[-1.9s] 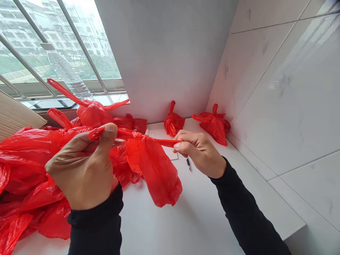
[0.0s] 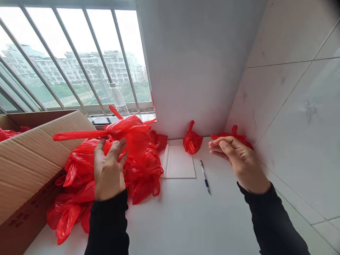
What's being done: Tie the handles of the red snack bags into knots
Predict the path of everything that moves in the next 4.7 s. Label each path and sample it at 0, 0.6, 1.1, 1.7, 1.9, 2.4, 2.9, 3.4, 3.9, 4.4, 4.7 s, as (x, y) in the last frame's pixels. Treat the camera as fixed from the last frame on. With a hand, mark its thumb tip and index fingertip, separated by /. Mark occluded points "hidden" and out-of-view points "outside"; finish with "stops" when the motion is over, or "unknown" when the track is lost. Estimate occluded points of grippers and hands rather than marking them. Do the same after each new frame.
red plastic snack bag: (192, 142) (192, 142) (182, 154) (159, 181) (148, 208) (172, 203) (182, 206) (184, 201) (206, 213) (191, 211) (190, 217)
left hand: (121, 142)/(109, 137) (128, 149)/(123, 139) (97, 154)/(99, 146) (100, 158)/(106, 151) (134, 180)/(139, 174) (155, 205)/(157, 195) (167, 224)/(164, 207) (176, 219)/(171, 208) (178, 221)/(177, 208) (159, 211)/(158, 200) (168, 211)/(163, 203)
right hand: (222, 144)/(214, 145) (198, 150)/(196, 147) unknown

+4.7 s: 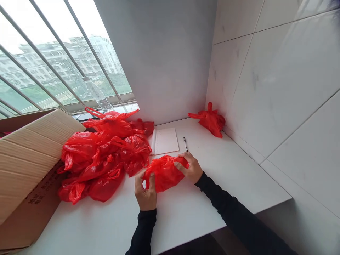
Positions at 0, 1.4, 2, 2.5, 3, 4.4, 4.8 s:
red plastic snack bag: (165, 174) (165, 176) (167, 184) (162, 182) (159, 184) (163, 180) (165, 180)
left hand: (151, 175)/(147, 172) (158, 178)/(152, 173) (158, 185)/(152, 184) (139, 181)/(142, 180) (132, 184)/(138, 183) (149, 180)/(138, 172) (149, 180)/(136, 171)
right hand: (178, 162)/(178, 159) (171, 186)/(168, 189) (178, 178)/(176, 171) (168, 183)/(165, 179) (168, 178)/(175, 175) (175, 176)/(169, 172) (176, 172)/(176, 174)

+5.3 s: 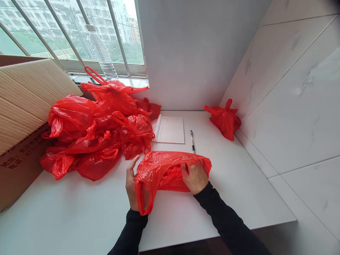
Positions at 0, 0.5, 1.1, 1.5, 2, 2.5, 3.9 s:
red plastic snack bag: (168, 172) (167, 172) (169, 173) (168, 174) (167, 174) (167, 176) (184, 196)
left hand: (150, 169)/(138, 157) (146, 168)/(139, 157) (151, 169)/(139, 157) (150, 168)/(139, 156) (150, 169)/(140, 157) (150, 173)/(144, 159) (175, 213)/(175, 192)
right hand: (184, 163)/(184, 174) (173, 174)/(177, 183) (185, 170)/(182, 175) (184, 175)/(178, 173) (180, 179)/(171, 174) (188, 178)/(178, 173) (200, 176)/(198, 179)

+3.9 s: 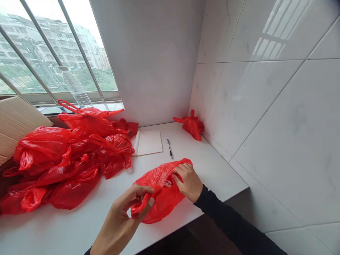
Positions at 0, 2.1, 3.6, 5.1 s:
red plastic snack bag: (161, 191) (172, 222) (164, 214) (164, 197)
left hand: (150, 200)/(151, 187) (180, 209)/(181, 209) (149, 192)/(156, 179) (148, 196)/(146, 198)
right hand: (175, 175)/(174, 178) (166, 205)/(148, 220) (157, 190)/(151, 177) (164, 169)/(166, 170)

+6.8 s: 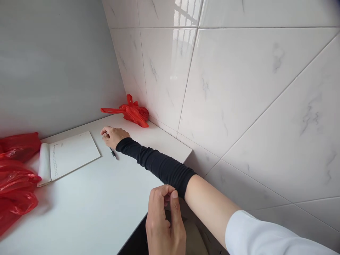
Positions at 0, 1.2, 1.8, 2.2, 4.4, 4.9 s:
left hand: (176, 194)/(179, 195) (177, 186)/(185, 168) unknown
right hand: (106, 136)/(103, 135) (106, 129)/(105, 128) (113, 107)/(113, 107) (108, 129)/(111, 125) (121, 136)/(120, 135) (124, 138)/(123, 137)

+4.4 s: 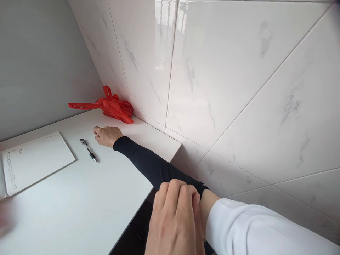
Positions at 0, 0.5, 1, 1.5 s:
left hand: (192, 200)/(197, 208) (194, 202)/(201, 213) (28, 184)/(43, 173) (45, 191)/(32, 189)
right hand: (97, 137)/(97, 135) (101, 138)/(101, 138) (23, 229)/(27, 224) unknown

